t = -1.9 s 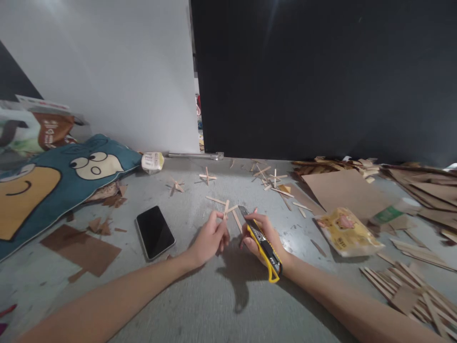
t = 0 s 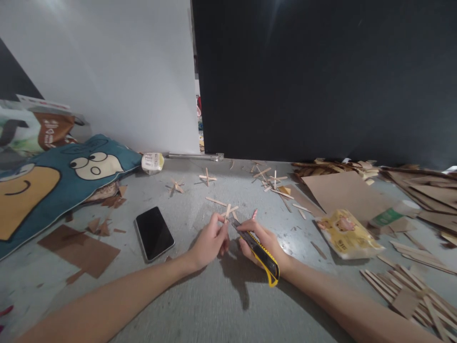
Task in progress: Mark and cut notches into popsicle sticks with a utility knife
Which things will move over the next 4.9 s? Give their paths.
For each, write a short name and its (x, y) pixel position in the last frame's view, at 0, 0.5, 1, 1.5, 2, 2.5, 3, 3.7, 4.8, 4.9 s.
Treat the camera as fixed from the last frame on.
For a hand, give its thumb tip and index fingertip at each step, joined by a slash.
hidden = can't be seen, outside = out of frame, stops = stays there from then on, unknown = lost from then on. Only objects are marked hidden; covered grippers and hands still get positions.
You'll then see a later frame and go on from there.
yellow and black utility knife: (259, 254) (260, 254) (260, 253) (260, 254) (260, 257) (263, 258) (248, 249) (246, 253) (248, 253) (251, 254)
left hand: (232, 221)/(226, 227) (232, 221)/(226, 227) (233, 222)/(226, 228) (232, 225)/(228, 228) (230, 226)/(229, 230) (230, 228)/(228, 233) (228, 217)/(225, 223) (230, 226)/(228, 212) (227, 224)/(226, 215) (227, 224)/(227, 216)
right hand: (242, 240)/(238, 232) (242, 240)/(238, 232) (242, 240)/(239, 232) (243, 240)/(239, 233) (244, 241)/(239, 235) (244, 242)/(239, 236) (232, 232)/(224, 227) (230, 237)/(221, 232) stops

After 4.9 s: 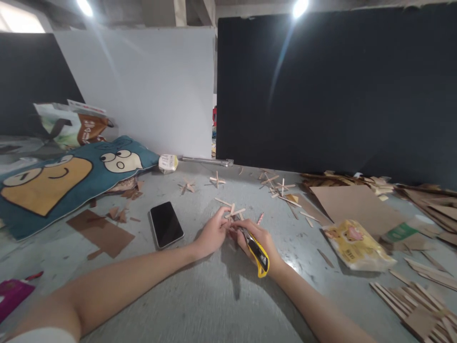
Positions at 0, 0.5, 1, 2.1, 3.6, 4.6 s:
yellow and black utility knife: (256, 251) (258, 249) (273, 228) (259, 238) (256, 249) (259, 241)
left hand: (233, 222)/(234, 215) (235, 224)/(237, 215) (239, 219)/(236, 215) (238, 218)/(234, 214) (232, 211)/(232, 221) (231, 210)/(227, 223)
right hand: (238, 231)/(231, 228) (239, 230)/(233, 232) (251, 217)/(239, 218) (241, 226)/(241, 220) (238, 231)/(233, 229) (238, 230)/(236, 221)

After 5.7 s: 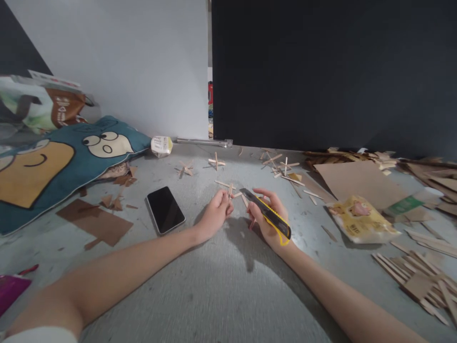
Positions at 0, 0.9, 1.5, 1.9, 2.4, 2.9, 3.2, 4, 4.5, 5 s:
yellow and black utility knife: (270, 216) (264, 202) (258, 204) (259, 205) (258, 205) (258, 204) (258, 204) (256, 204) stops
left hand: (231, 190)/(233, 200) (239, 196)/(237, 202) (239, 198)/(239, 201) (238, 195)/(236, 196) stops
right hand: (250, 204)/(252, 193) (260, 202)/(256, 186) (254, 205)/(244, 198) (254, 205)/(244, 198) (254, 205)/(244, 196) (255, 204)/(245, 195) (256, 204)/(245, 195) (254, 205)/(243, 197) stops

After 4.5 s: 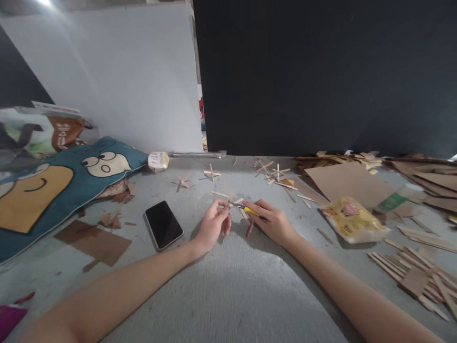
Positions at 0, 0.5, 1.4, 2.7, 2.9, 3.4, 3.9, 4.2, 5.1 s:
yellow and black utility knife: (253, 212) (250, 214) (252, 213) (251, 214) (251, 214) (254, 206) (253, 210) (253, 211) (272, 196)
left hand: (233, 205)/(228, 210) (232, 205)/(230, 213) (232, 208)/(232, 214) (235, 207)/(233, 221) (237, 208)/(235, 222) (230, 203)/(231, 213) (232, 203)/(232, 210) stops
right hand: (250, 213)/(240, 205) (250, 215)/(239, 207) (251, 214)/(241, 208) (250, 215)/(239, 209) (251, 214)/(239, 209) (254, 207)/(245, 203) (253, 212)/(242, 207) (253, 212)/(242, 207) (274, 201)/(268, 195)

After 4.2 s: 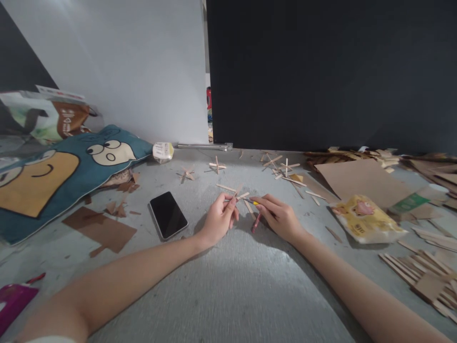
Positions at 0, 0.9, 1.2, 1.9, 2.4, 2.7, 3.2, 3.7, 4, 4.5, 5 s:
yellow and black utility knife: (259, 205) (279, 190) (273, 201) (287, 205) (277, 200) (279, 199) (276, 203) (275, 204) (274, 205) stops
wooden popsicle stick: (237, 194) (237, 193) (238, 198) (244, 218) (244, 213) (244, 211) (248, 217) stops
left hand: (238, 197)/(235, 205) (238, 198)/(233, 202) (241, 202)/(238, 207) (244, 220)/(247, 222) (240, 219)/(245, 220) (241, 213)/(243, 211) (239, 214)/(240, 219) (240, 221)/(241, 216) (237, 221)/(240, 220) (237, 222)/(241, 221) (240, 225)/(241, 227)
right hand: (258, 206)/(247, 201) (281, 195)/(275, 189) (283, 198)/(274, 186) (264, 202)/(258, 208) (258, 201)/(256, 201) (262, 197)/(258, 201) (259, 201)/(256, 209) (258, 202)/(256, 208) (258, 202)/(255, 209) (257, 204)/(254, 211) (258, 207)/(256, 215)

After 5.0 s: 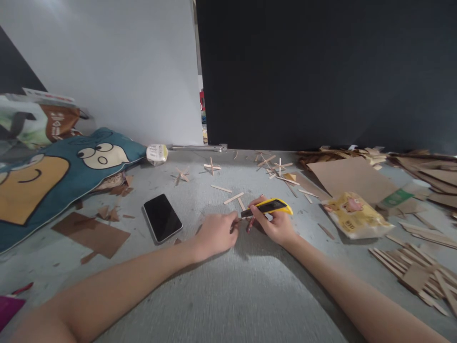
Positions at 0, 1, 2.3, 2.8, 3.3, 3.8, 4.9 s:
wooden popsicle stick: (242, 220) (244, 218) (237, 216) (237, 225) stops
left hand: (235, 225)/(237, 228) (233, 226)/(236, 221) (237, 222)/(243, 208) (241, 227)/(243, 207) (239, 227)/(243, 211) (239, 225)/(244, 212) (243, 218)/(241, 220)
right hand: (252, 207)/(251, 215) (255, 204)/(252, 210) (256, 204)/(251, 209) (254, 208)/(249, 212) (254, 208)/(249, 213) (254, 208)/(249, 212) (244, 216)/(240, 222)

